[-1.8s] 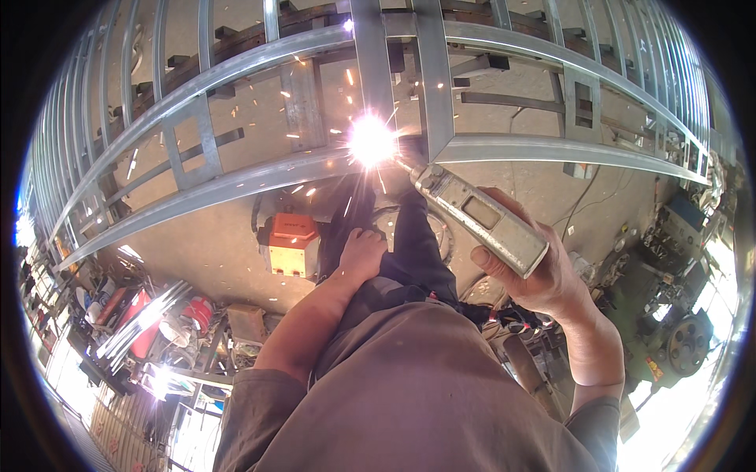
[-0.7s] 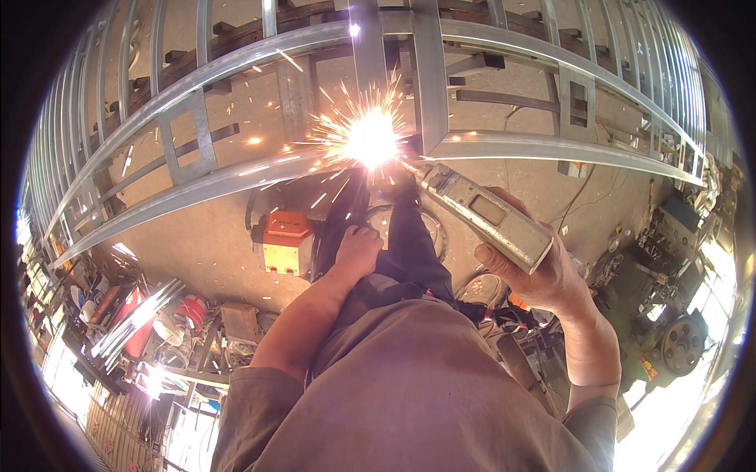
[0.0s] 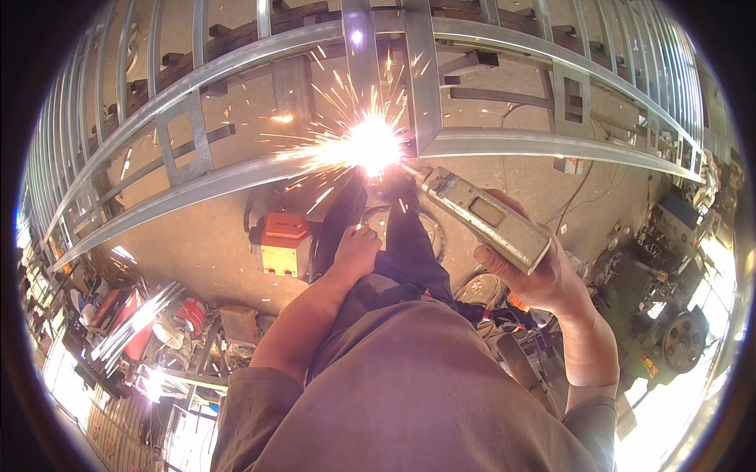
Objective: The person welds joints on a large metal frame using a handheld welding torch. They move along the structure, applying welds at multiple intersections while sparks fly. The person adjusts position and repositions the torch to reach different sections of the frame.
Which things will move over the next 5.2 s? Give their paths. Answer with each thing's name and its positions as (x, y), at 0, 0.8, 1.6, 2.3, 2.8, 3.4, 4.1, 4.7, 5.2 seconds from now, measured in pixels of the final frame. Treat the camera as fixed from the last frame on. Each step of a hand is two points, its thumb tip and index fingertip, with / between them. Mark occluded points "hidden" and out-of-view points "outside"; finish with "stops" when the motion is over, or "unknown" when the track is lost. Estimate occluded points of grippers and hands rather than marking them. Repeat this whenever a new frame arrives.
handheld welding torch: (481, 215) (485, 220) (494, 231) (527, 222) (681, 193) (588, 185) (547, 174) (498, 192) (507, 145)
black torch cable with red tape: (486, 315) (488, 321) (489, 325) (508, 338) (549, 348) (505, 256) (454, 214) (444, 228) (426, 222)
left hand: (367, 256)/(375, 248) (367, 259)/(375, 251) (370, 256)/(377, 250) (368, 251)/(372, 244) (380, 205)/(373, 191) (391, 229)/(379, 227) (385, 212)/(378, 210) (364, 233)/(358, 230) (380, 232)/(375, 231)
right hand: (477, 254)/(483, 193) (480, 260)/(487, 199) (490, 271)/(494, 213) (529, 272)/(539, 215) (667, 252)/(665, 205) (577, 221)/(588, 189) (538, 210)/(540, 178) (495, 231)/(505, 170) (511, 189)/(510, 145)

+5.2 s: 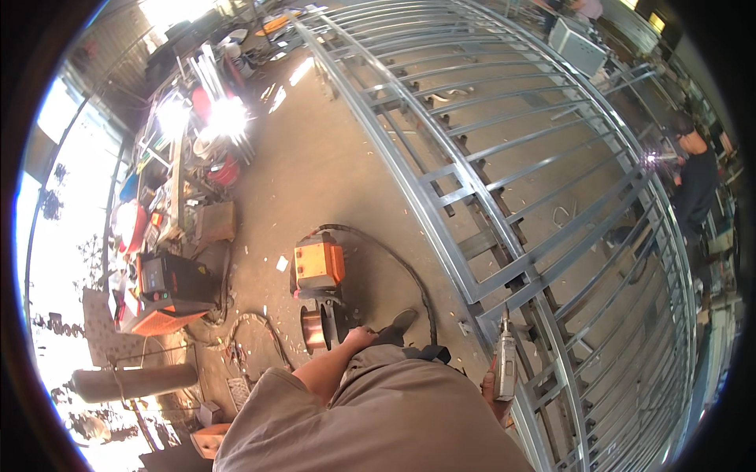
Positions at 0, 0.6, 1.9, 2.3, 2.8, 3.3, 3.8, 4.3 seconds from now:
handheld welding torch: (506, 360) (508, 359) (509, 366) (499, 383) (495, 408) (536, 409) (632, 450) (635, 455)
black torch cable with red tape: (432, 348) (440, 350) (480, 364) (481, 384) (474, 405) (494, 425) (458, 446) (414, 433)
left hand: (378, 335)/(373, 333) (380, 343)/(373, 342) (383, 340)/(371, 336) (375, 347)/(365, 341) (386, 361)/(381, 355) (426, 392)/(433, 374) (419, 421)/(438, 409) (385, 372)/(382, 368)
right hand: (485, 377)/(504, 364) (490, 376)/(510, 357) (492, 381)/(518, 364) (484, 395)/(509, 380) (479, 421)/(505, 405) (513, 424)/(548, 401) outside/(612, 438) outside/(636, 447)

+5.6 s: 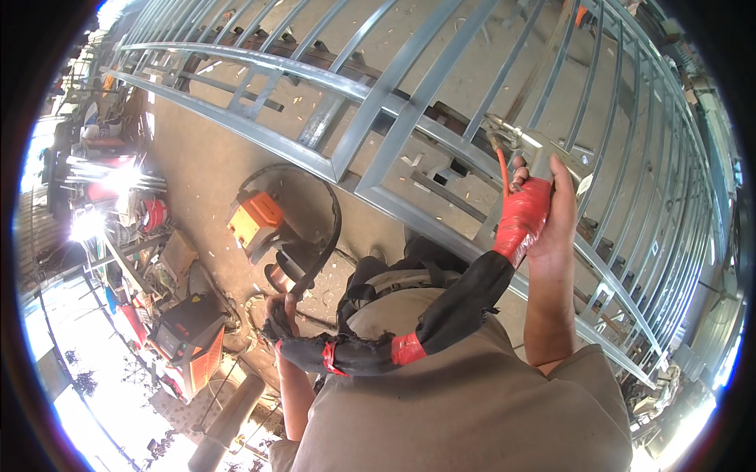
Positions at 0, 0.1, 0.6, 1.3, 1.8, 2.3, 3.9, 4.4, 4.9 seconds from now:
handheld welding torch: (541, 156) (540, 151) (500, 146) (459, 170) (455, 168) (453, 168) (446, 179) (552, 219) (657, 376)
black torch cable with red tape: (337, 356) (336, 355) (318, 309) (319, 322) (316, 322) (319, 321) (316, 325) (320, 316) (460, 333)
left hand: (288, 294)/(288, 300) (289, 292)/(288, 297) (271, 284)/(267, 291) (297, 325)/(293, 320) (302, 326)/(302, 319) (305, 327)/(306, 320) (305, 328)/(305, 321) (303, 295)/(301, 286) (385, 289)/(398, 266)
right hand: (553, 158)/(526, 157) (549, 157)/(524, 156) (488, 153)/(478, 153) (433, 183)/(429, 186) (426, 179)/(420, 188) (421, 177)/(417, 186) (413, 192)/(411, 198) (542, 233)/(520, 215) (666, 433)/(681, 330)

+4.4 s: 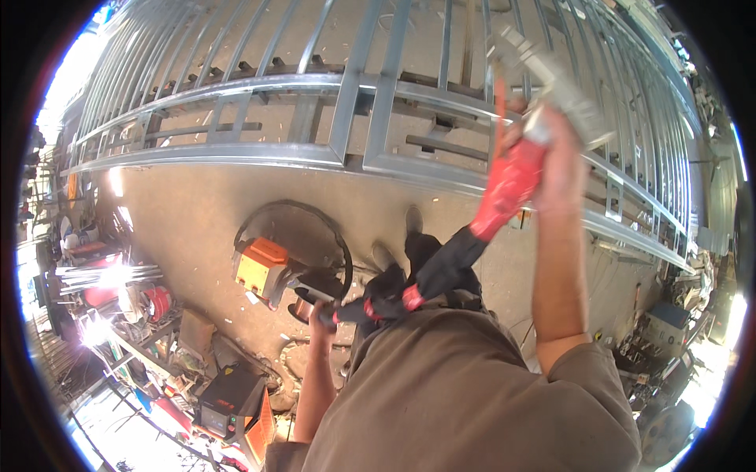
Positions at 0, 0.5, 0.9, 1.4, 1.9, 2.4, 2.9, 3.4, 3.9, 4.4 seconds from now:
handheld welding torch: (549, 92) (696, 145) (553, 151) (377, 211) (339, 216) (329, 196) (322, 185) (322, 188) (318, 193) (314, 198)
black torch cable with red tape: (372, 308) (537, 205) (487, 239) (304, 252) (253, 267) (245, 246) (238, 234) (237, 230) (234, 232) (231, 237)
left hand: (339, 311)/(334, 303) (426, 256)/(427, 231) (474, 276)/(505, 250) (311, 286)/(333, 287) (269, 284)/(280, 285) (268, 264)/(280, 268) (265, 253)/(284, 264) (265, 251)/(275, 260) (262, 252)/(273, 261) (259, 256)/(265, 261)

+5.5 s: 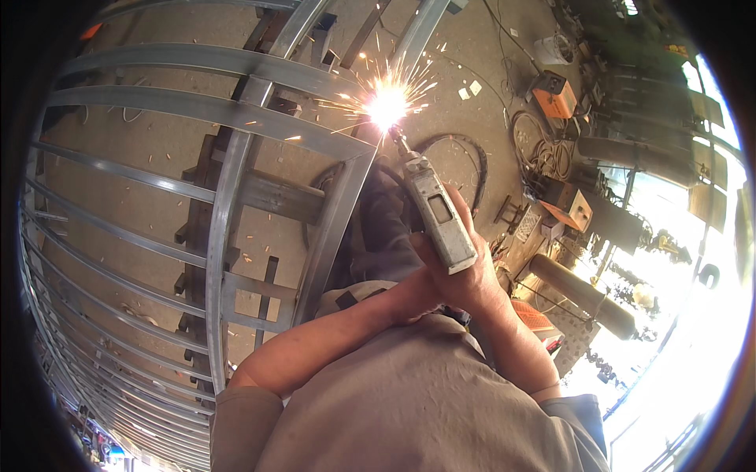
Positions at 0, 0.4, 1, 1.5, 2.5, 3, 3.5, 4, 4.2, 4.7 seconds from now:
handheld welding torch: (436, 209) (438, 214) (461, 221) (471, 171) (474, 162) (475, 171) (475, 180) (474, 186) (473, 190) (469, 200)
black torch cable with red tape: (456, 315) (457, 318) (465, 324) (477, 294) (489, 285) (486, 293) (485, 299) (483, 304) (482, 305) (475, 310)
left hand: (468, 286)/(473, 278) (469, 287)/(477, 273) (469, 309)/(475, 286) (497, 275)/(488, 247) (505, 266)/(498, 249) (502, 277)/(480, 231) (500, 283)/(478, 241) (500, 287)/(479, 252) (499, 289)/(478, 253) (483, 303)/(482, 273)
right hand: (415, 244)/(438, 189) (419, 250)/(444, 190) (438, 259)/(461, 204) (459, 201)/(454, 197) (461, 192)/(458, 192) (463, 201)/(456, 197) (462, 209)/(456, 196) (462, 215)/(457, 202) (460, 221)/(455, 206) (453, 232)/(453, 204)

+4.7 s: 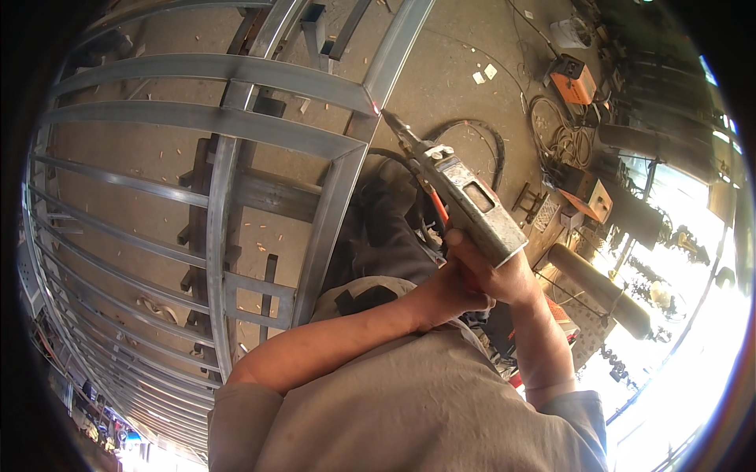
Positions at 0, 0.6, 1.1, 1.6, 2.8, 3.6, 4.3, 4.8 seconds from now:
handheld welding torch: (470, 201) (442, 206) (430, 212) (435, 218) (348, 142) (357, 222) (377, 248) (472, 125)
black torch cable with red tape: (475, 317) (463, 321) (454, 326) (457, 329) (359, 241) (393, 289) (416, 193) (462, 215)
left hand: (486, 308)/(487, 274) (475, 293)/(481, 268) (468, 290)/(478, 270) (471, 299)/(479, 275) (267, 430)/(271, 431) (382, 429)/(381, 424) (375, 268)/(378, 267) (382, 234)/(378, 235)
right hand: (451, 236)/(453, 205) (422, 244)/(436, 185) (411, 248)/(434, 183) (415, 253)/(437, 189) (393, 175)/(375, 156) (406, 235)/(341, 206) (417, 268)/(358, 228) (511, 168)/(460, 99)

